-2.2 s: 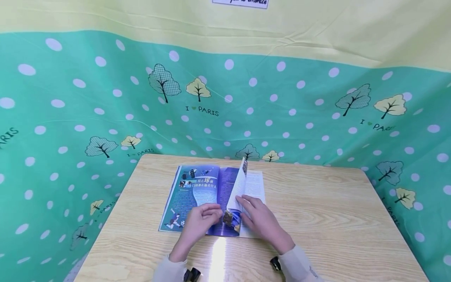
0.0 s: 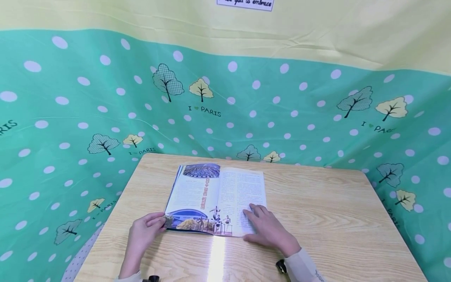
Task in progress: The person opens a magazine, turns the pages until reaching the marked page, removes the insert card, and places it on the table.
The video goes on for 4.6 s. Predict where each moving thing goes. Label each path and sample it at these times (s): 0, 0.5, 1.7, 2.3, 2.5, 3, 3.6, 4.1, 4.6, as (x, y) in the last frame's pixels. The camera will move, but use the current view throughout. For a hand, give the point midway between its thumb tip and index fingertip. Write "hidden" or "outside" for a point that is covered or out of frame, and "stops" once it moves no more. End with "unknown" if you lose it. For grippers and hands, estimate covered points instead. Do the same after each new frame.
left hand: (159, 219) (158, 217) (203, 208) (227, 212) (229, 212) (225, 212) (187, 212) (165, 217) (159, 222)
right hand: (241, 226) (243, 225) (255, 212) (245, 209) (244, 209) (244, 209) (249, 204) (251, 199) (252, 199)

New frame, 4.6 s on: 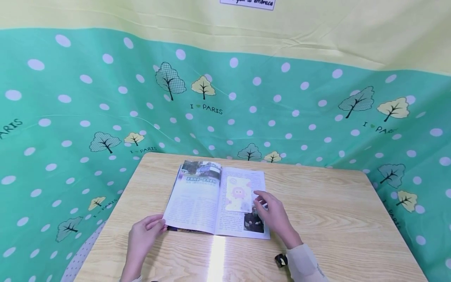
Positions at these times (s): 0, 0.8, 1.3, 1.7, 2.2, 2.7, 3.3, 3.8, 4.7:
left hand: (159, 220) (158, 216) (176, 211) (192, 210) (207, 214) (213, 216) (216, 217) (213, 215) (194, 212)

